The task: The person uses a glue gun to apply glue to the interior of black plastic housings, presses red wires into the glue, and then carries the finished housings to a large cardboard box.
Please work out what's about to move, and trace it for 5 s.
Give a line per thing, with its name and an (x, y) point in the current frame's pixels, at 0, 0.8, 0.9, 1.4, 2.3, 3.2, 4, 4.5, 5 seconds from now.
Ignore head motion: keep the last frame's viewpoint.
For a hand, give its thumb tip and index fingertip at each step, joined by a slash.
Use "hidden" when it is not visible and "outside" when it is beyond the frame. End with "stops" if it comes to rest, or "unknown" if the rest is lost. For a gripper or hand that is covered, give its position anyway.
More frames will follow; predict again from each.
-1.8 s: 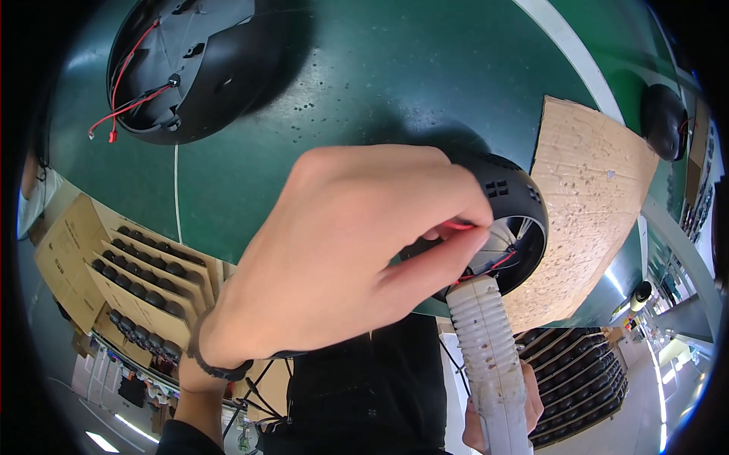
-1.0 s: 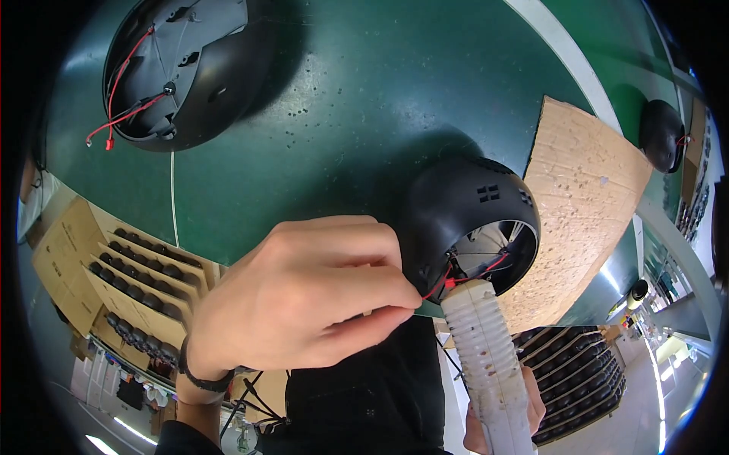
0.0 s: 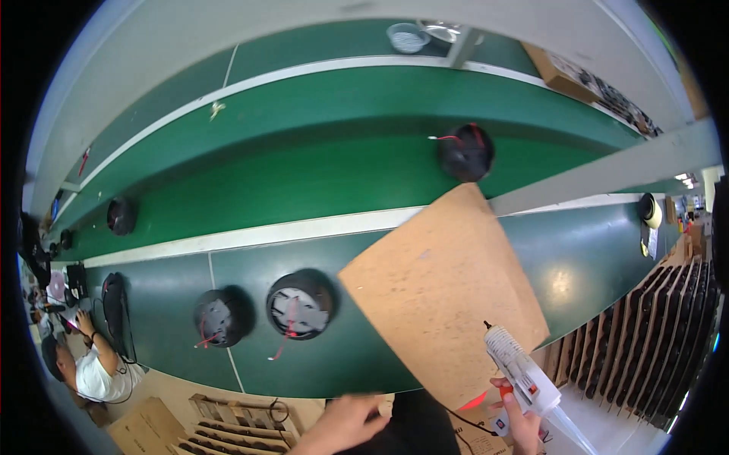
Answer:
white hot glue gun: (523, 373) (520, 374) (517, 395) (467, 386) (453, 383) (466, 397) (464, 416) (472, 426) (504, 413)
black round housing with red wires: (465, 152) (401, 323) (416, 324) stops
left hand: (388, 404)/(386, 382) (414, 356)/(384, 302) (413, 393)/(363, 338) (401, 317)/(413, 309) (415, 316)/(423, 307) (407, 341)/(412, 326) (389, 334)/(387, 336) (374, 360)/(373, 355) (397, 374)/(382, 312)
right hand: (511, 395)/(512, 383) (509, 405)/(506, 391) (509, 409)/(508, 394) (459, 404)/(463, 387) (454, 384)/(461, 368) (476, 392)/(485, 376) (499, 426)/(510, 412) (519, 450)/(529, 437) outside/(558, 447)

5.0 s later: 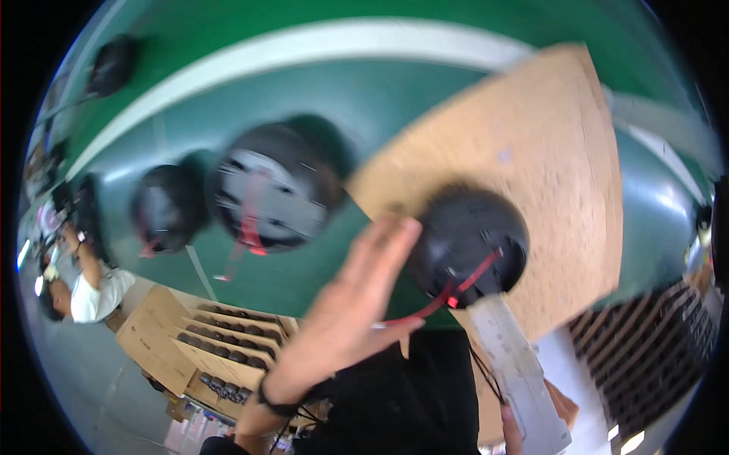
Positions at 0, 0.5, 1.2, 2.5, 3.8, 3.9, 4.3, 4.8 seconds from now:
white hot glue gun: (518, 375) (597, 312) (494, 397) (405, 398) (426, 411) (429, 413) (409, 408) (428, 414)
black round housing with red wires: (113, 66) (113, 66) (124, 338) (379, 304) stops
left hand: (412, 320)/(408, 219) (276, 357)/(268, 299) (152, 407)/(101, 270) (367, 310)/(359, 311) (330, 341)/(333, 334) (324, 338)/(324, 331) (342, 346)/(349, 337) (343, 335)/(350, 328)
right hand: outside/(554, 442) (560, 379)/(571, 355) (457, 423)/(466, 407) (396, 411)/(411, 394) (414, 418)/(429, 410) (420, 420)/(434, 412) (407, 422)/(411, 401) (418, 427)/(423, 401)

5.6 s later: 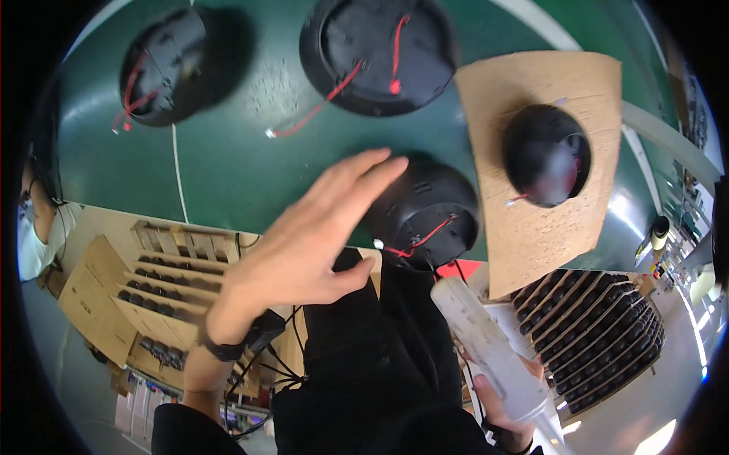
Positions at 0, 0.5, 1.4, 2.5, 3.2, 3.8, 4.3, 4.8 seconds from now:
white hot glue gun: (490, 353) (583, 186) hidden hidden hidden hidden hidden hidden
black round housing with red wires: (547, 155) (547, 155) (527, 162) (162, 333) (142, 330) (136, 332) (142, 339) (142, 339)
black round housing with red wires: (424, 216) (371, 214) (311, 172) (229, 354) (243, 356) (228, 356) (222, 370) (222, 370)
left hand: (369, 258)/(405, 165) (369, 255)/(321, 174) (352, 209)/(256, 151) (221, 352)/(240, 362) (237, 336)/(249, 351) (237, 345)/(254, 355) (211, 320)/(217, 330) (205, 299)/(204, 293)
right hand: (476, 381)/(483, 355) (554, 209)/(577, 195) (506, 192)/(563, 133) (170, 329)/(149, 323) (148, 322)/(136, 325) (141, 322)/(129, 326) (138, 297)/(138, 303) (145, 242)/(145, 232)

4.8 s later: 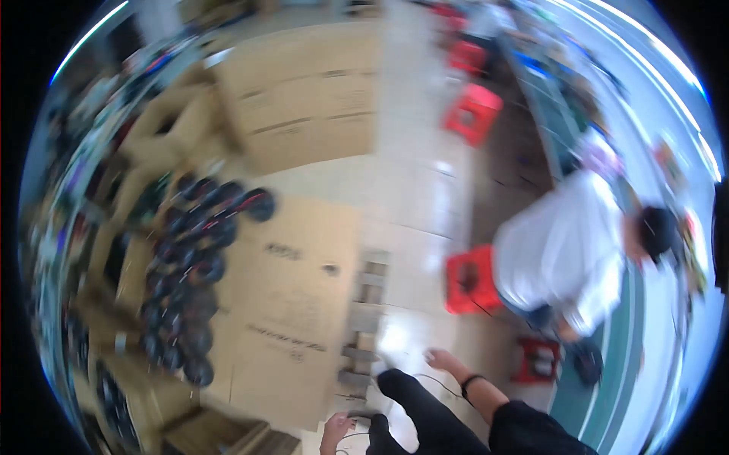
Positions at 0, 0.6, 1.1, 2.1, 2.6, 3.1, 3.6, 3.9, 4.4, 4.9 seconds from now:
black round housing with red wires: outside outside outside outside (342, 445) (287, 431) (237, 300) (234, 282) (234, 275) (234, 275)
black round housing with red wires: outside outside outside outside outside (440, 418) (290, 294) (265, 256) (250, 252) (258, 235)
left hand: (349, 421)/(347, 413) (353, 431)/(353, 426) (486, 451)/(490, 441) outside/(546, 453) (350, 447)/(335, 416) (309, 435)/(276, 408) (265, 311)/(230, 292) (259, 300)/(220, 290) (259, 306)/(231, 314) (325, 412)/(321, 397)
right hand: (424, 360)/(427, 356) outside outside outside outside (434, 423)/(466, 384) (295, 313)/(292, 271) (272, 275)/(271, 237) (255, 271)/(270, 237) (431, 369)/(434, 359)

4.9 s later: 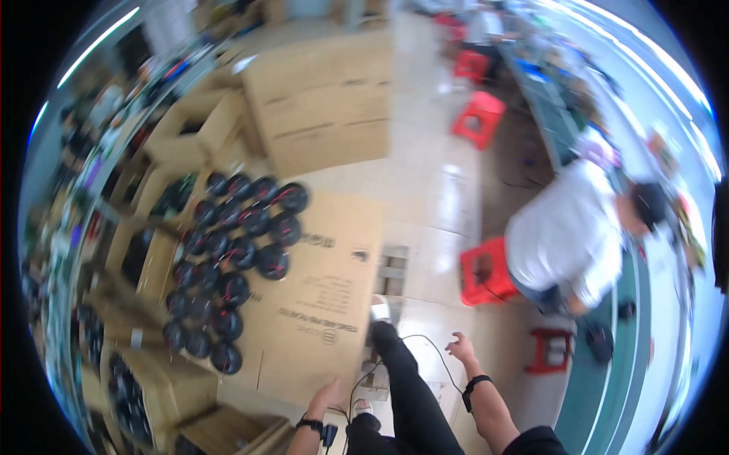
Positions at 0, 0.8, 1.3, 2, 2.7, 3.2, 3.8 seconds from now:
black round housing with red wires: (628, 309) (628, 309) (628, 309) (628, 309) (588, 391) outside (557, 453)
left hand: (348, 398)/(343, 384) (384, 439)/(386, 438) outside (605, 345)/(605, 332) (588, 392)/(594, 386) outside outside
right hand: (448, 350)/(451, 342) outside outside outside outside outside outside

